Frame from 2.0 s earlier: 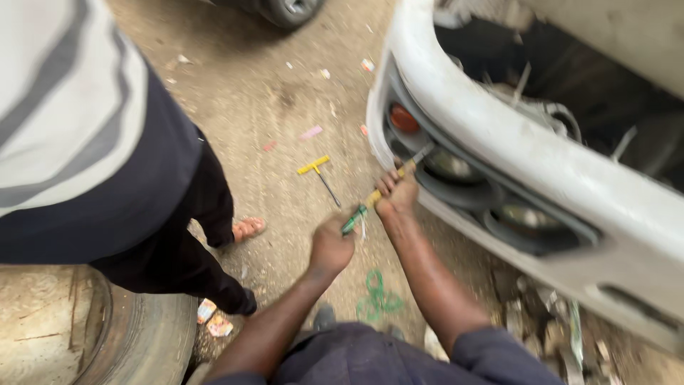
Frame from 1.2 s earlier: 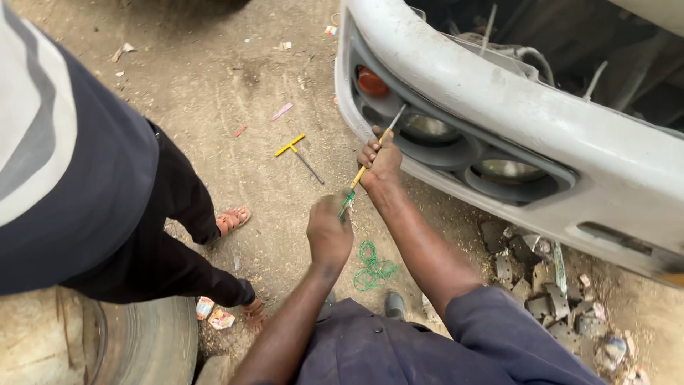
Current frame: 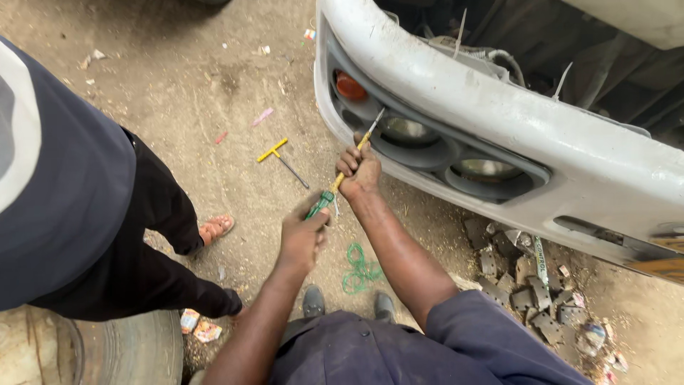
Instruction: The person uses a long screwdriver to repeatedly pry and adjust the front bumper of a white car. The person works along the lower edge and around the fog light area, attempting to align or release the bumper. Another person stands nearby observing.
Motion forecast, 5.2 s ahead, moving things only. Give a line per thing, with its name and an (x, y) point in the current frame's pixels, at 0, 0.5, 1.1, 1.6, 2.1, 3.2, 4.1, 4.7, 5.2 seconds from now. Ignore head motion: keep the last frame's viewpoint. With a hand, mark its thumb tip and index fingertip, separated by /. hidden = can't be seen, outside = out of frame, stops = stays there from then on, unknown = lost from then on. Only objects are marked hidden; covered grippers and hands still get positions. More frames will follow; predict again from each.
long screwdriver with green handle and yellow shaft: (346, 169) (347, 162) (361, 172) (358, 169) (354, 172) (344, 163) (339, 164) (329, 164) (337, 162)
left hand: (326, 214)/(324, 195) (336, 216)/(322, 192) (345, 226)/(333, 206) (325, 218)/(339, 205) (333, 215)/(317, 199) (324, 209)/(326, 196) (318, 209)/(306, 200) (307, 209)/(308, 182) (322, 222)/(296, 195)
right hand: (370, 139)/(356, 135) (374, 137)/(359, 135) (385, 115)/(377, 114) (377, 111)/(378, 114) (383, 106)/(371, 112) (368, 119)/(354, 115) (367, 119)/(353, 114) (360, 134)/(350, 136) (355, 132)/(341, 124)

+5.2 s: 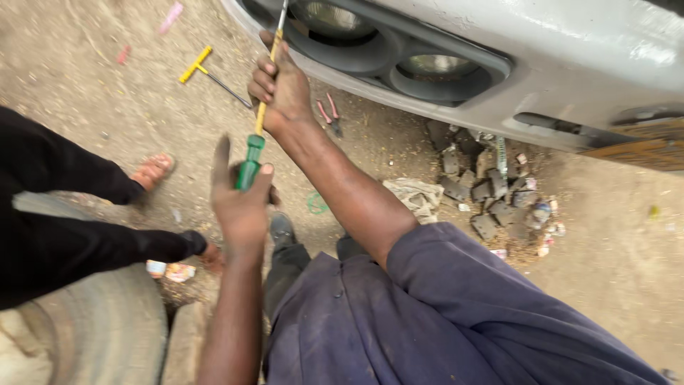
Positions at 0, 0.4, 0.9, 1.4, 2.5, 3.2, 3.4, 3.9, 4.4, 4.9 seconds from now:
long screwdriver with green handle and yellow shaft: (266, 91) (268, 93) (285, 102) (259, 90) (176, 58) (240, 173) (243, 160) (241, 156) (239, 169) (250, 160)
yellow T-handle socket wrench: (218, 82) (218, 82) (218, 82) (218, 82) (218, 82) (218, 82) (218, 82) (218, 82) (216, 98) (214, 111)
small silver spanner: (287, 149) (287, 149) (287, 149) (287, 149) (287, 149) (287, 149) (287, 149) (261, 121) (256, 140) (250, 163)
left hand: (262, 174)/(222, 146) (262, 171)/(233, 150) (276, 173)/(274, 148) (253, 159)/(241, 136) (192, 135)/(169, 119) (248, 184)/(251, 189) (249, 176)/(248, 181) (242, 162)/(245, 166) (247, 169)/(248, 177) (260, 162)/(259, 170)
right hand: (283, 43)/(262, 33) (285, 46)/(261, 39) (302, 47)/(283, 38) (291, 60)/(275, 61) (477, 122)/(467, 126) (289, 176)/(291, 178) (284, 157)/(292, 162) (287, 136)/(288, 127) (250, 123)/(254, 123) (260, 178)/(261, 173)

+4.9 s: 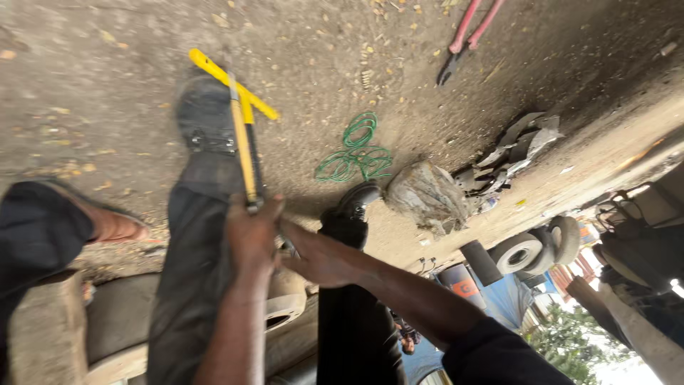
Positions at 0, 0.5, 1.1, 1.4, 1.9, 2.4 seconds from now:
long screwdriver with green handle and yellow shaft: (244, 155) (363, 147) (364, 145) (371, 151) (376, 222) (344, 268)
yellow T-handle socket wrench: (251, 139) (430, 127) (397, 145) (405, 210) (427, 319) (420, 371)
small silver spanner: (280, 242) (406, 203) (402, 204) (403, 253) (431, 355) outside
coiled green wire: (356, 152) (414, 160) (474, 84) (400, 173) (418, 266) (404, 300)
red-handled pliers: (466, 41) (466, 41) (475, 69) (449, 228) (454, 364) (402, 317)
left hand: (284, 196)/(267, 198) (384, 214)/(373, 202) (396, 210)/(380, 200) (402, 204)/(388, 191) (421, 262)/(416, 245) (391, 296)/(386, 273)
right hand: (284, 256)/(276, 220) (408, 157)/(426, 156) (467, 58)/(491, 50) (436, 169)/(428, 166) (427, 304)/(425, 261) (472, 181)/(476, 176)

